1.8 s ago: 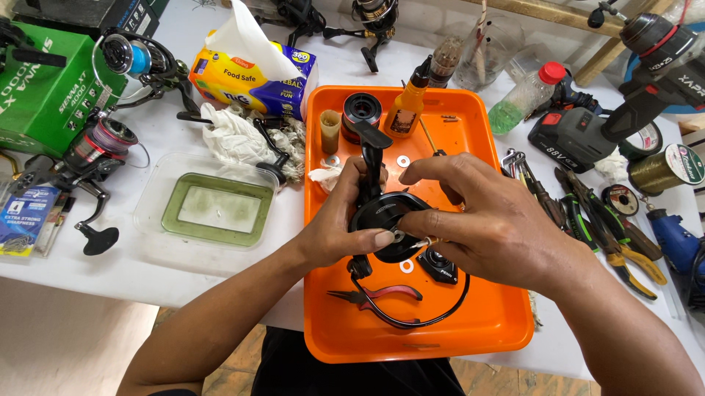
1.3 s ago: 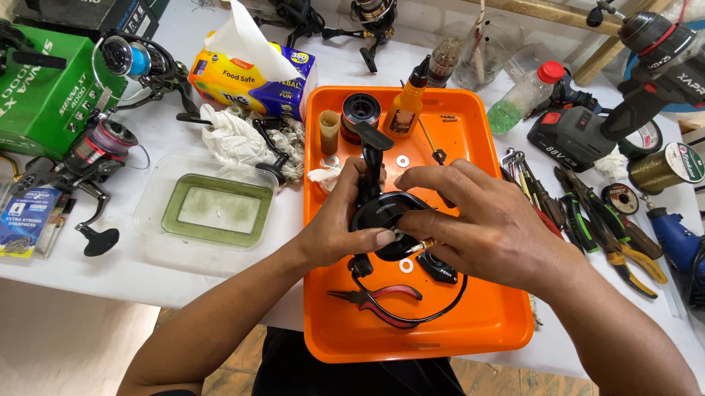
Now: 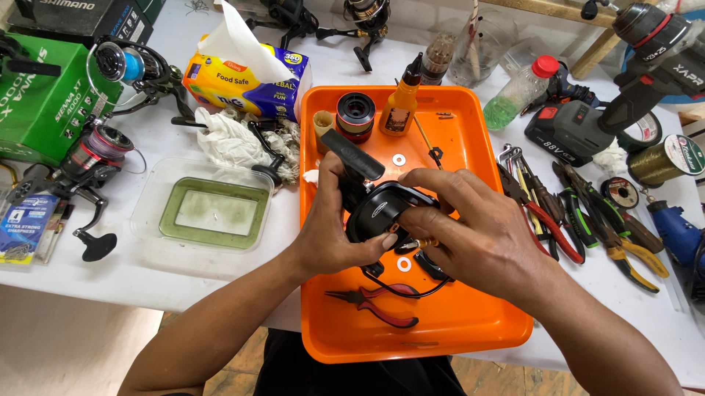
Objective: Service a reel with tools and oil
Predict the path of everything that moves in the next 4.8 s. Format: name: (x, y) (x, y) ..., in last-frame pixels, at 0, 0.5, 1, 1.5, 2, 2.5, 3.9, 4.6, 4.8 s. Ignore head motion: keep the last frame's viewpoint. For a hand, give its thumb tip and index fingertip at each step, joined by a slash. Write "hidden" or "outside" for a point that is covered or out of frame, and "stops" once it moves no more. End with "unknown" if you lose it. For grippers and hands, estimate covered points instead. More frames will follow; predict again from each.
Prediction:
short black screwdriver with gold tip: (425, 242) (430, 238) (430, 239) (455, 244) (414, 216) (408, 219) stops
left hand: (391, 238)/(368, 178) (390, 244)/(365, 181) (389, 243)/(367, 180) (380, 230)/(355, 169) (382, 228)/(342, 170) stops
right hand: (426, 215)/(410, 224) (427, 218)/(411, 225) (423, 218)/(414, 228) (441, 248)/(450, 218) (424, 234)/(418, 207) (414, 231)/(418, 218) (411, 237)/(420, 224) (416, 237)/(415, 221) (418, 235)/(417, 222)

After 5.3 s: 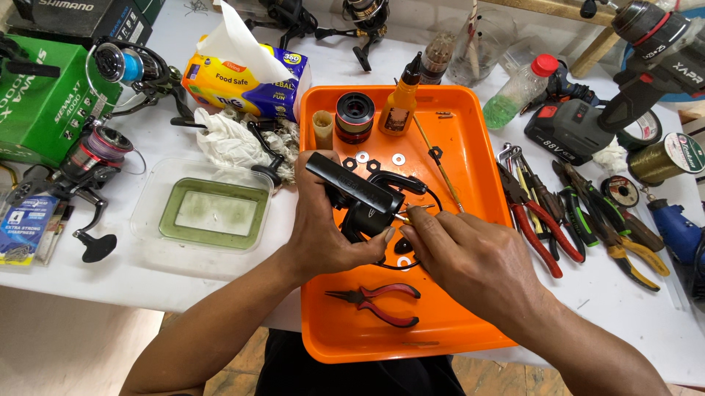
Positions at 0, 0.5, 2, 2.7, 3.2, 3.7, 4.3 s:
black spinning reel body: (366, 209) (367, 209) (368, 207) (329, 160) (338, 174) (354, 189) (356, 189)
short black screwdriver with gold tip: (403, 218) (404, 218) (409, 216) (399, 260) (410, 275) stops
long thin screwdriver with clear orange handle: (438, 226) (438, 226) (438, 226) (438, 226) (446, 231) (518, 206) (462, 216)
left hand: (391, 234)/(344, 172) (389, 233)/(345, 171) (391, 229)/(349, 175) (328, 168)/(299, 141) (338, 182)/(320, 142) (354, 201)/(333, 157) (357, 201)/(334, 159)
right hand: (407, 236)/(414, 216) (407, 236)/(424, 231) (410, 234)/(427, 227) (402, 276)/(408, 264) (459, 243)/(463, 232) (506, 223)/(499, 208) (493, 224)/(467, 230)

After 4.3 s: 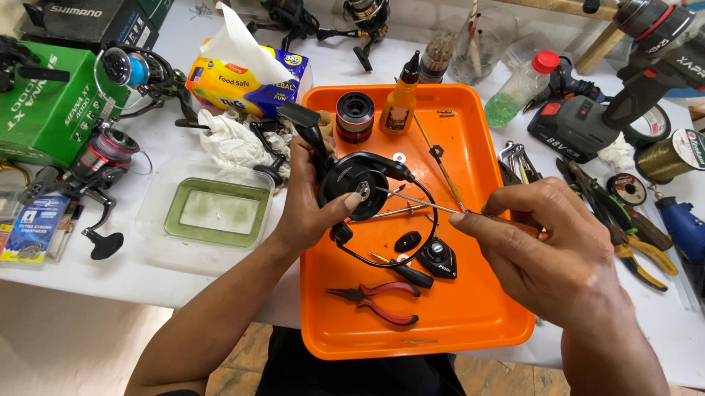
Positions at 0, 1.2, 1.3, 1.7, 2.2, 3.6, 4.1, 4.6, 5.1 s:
black spinning reel body: (352, 187) (355, 188) (356, 188) (351, 183) (342, 179) (337, 177) stops
long thin screwdriver with clear orange handle: (452, 211) (442, 215) (441, 215) (444, 219) (419, 206) (422, 200) (421, 202) (416, 204) (441, 198)
left hand: (354, 199)/(331, 158) (363, 206)/(337, 154) (363, 206)/(338, 149) (362, 204)/(329, 134) (358, 201)/(324, 145) (357, 201)/(318, 140) (358, 200)/(319, 141) (358, 203)/(319, 153) (355, 201)/(316, 143)
right hand: (487, 220)/(461, 226) (472, 233)/(454, 225) (465, 235)/(454, 224) (446, 242)/(447, 212) (439, 229)/(430, 208) (434, 209)/(425, 202) (435, 213)/(427, 206) (434, 213)/(422, 210) (443, 214)/(431, 202)

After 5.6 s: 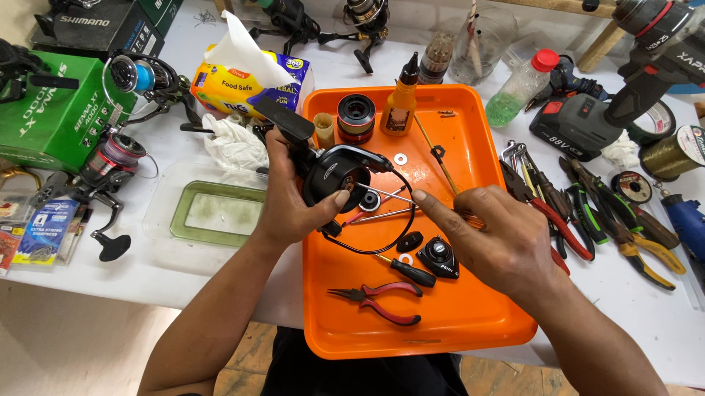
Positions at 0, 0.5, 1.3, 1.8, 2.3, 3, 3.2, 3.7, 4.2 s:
long thin screwdriver with clear orange handle: (414, 202) (413, 204) (416, 214) (412, 204) (411, 204) (401, 209) (412, 215) (405, 202) (398, 202)
left hand: (355, 197)/(315, 145) (359, 203)/(317, 142) (351, 206)/(307, 150) (352, 199)/(311, 146) (354, 200)/(314, 145) (354, 206)/(311, 152) (354, 209)/(313, 161) (343, 199)/(300, 151) (347, 204)/(309, 152)
right hand: (452, 215)/(418, 204) (450, 218)/(417, 206) (425, 219)/(397, 217) (446, 222)/(409, 202) (452, 225)/(410, 202) (432, 226)/(402, 210) (427, 224)/(399, 218) (437, 219)/(401, 199) (442, 220)/(400, 201)

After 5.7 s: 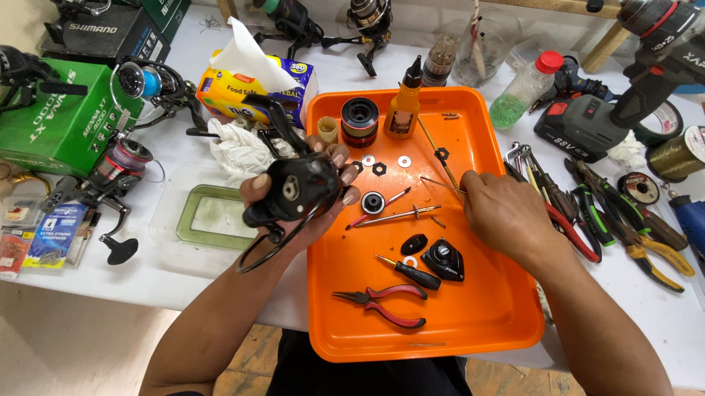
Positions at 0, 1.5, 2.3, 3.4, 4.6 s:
black spinning reel body: (300, 189) (374, 216) (363, 184) (332, 169) (340, 192)
long thin screwdriver with clear orange handle: (454, 190) hidden (460, 234) stops
steel reel main shaft: (401, 215) (401, 215) (401, 215) (423, 211) (415, 210)
left hand: (269, 179)/(319, 145) (352, 177)/(406, 207) (358, 186)/(382, 169) (312, 182)/(365, 164) (298, 233)/(377, 172)
right hand: (467, 201)/(476, 201) (455, 178)/(437, 191) (455, 170)/(435, 167) (460, 199)/(452, 194) (440, 209)/(430, 204)

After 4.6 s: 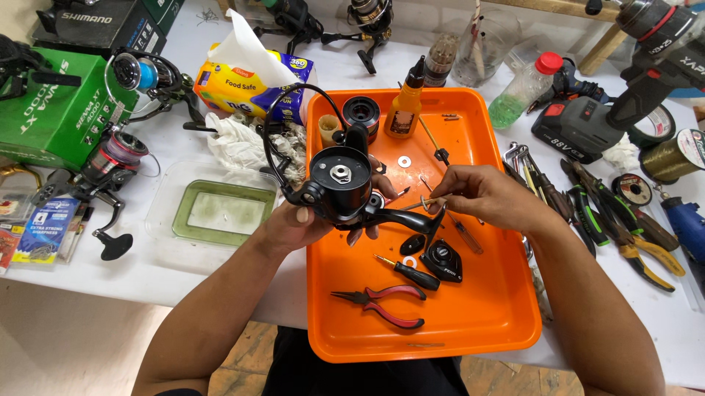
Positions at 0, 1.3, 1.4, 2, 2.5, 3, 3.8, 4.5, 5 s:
black spinning reel body: (342, 187) (354, 213) (357, 219) (318, 168) (326, 171) (359, 201) (371, 203) (372, 202) (326, 166)
steel reel main shaft: (419, 205) (389, 218) stops
orange oil bottle with black nozzle: (405, 105) (402, 102) (403, 99) (488, 182) (437, 227) (438, 211) (436, 208) (441, 206) (500, 81)
left hand: (300, 227)/(379, 167) (349, 279)/(376, 169) (356, 289)/(379, 174) (334, 224)/(313, 128) (343, 232)/(324, 139) (379, 252)/(365, 165) (387, 246)/(367, 164) (389, 246)/(368, 164) (331, 208)/(347, 154)
right hand: (439, 206)/(429, 201) (400, 123)/(421, 110) (398, 121)/(425, 109) (488, 215)/(497, 199) (454, 254)/(455, 233) (465, 231)/(459, 203) (485, 220)/(474, 201) (479, 221)/(479, 201) (482, 109)/(501, 89)

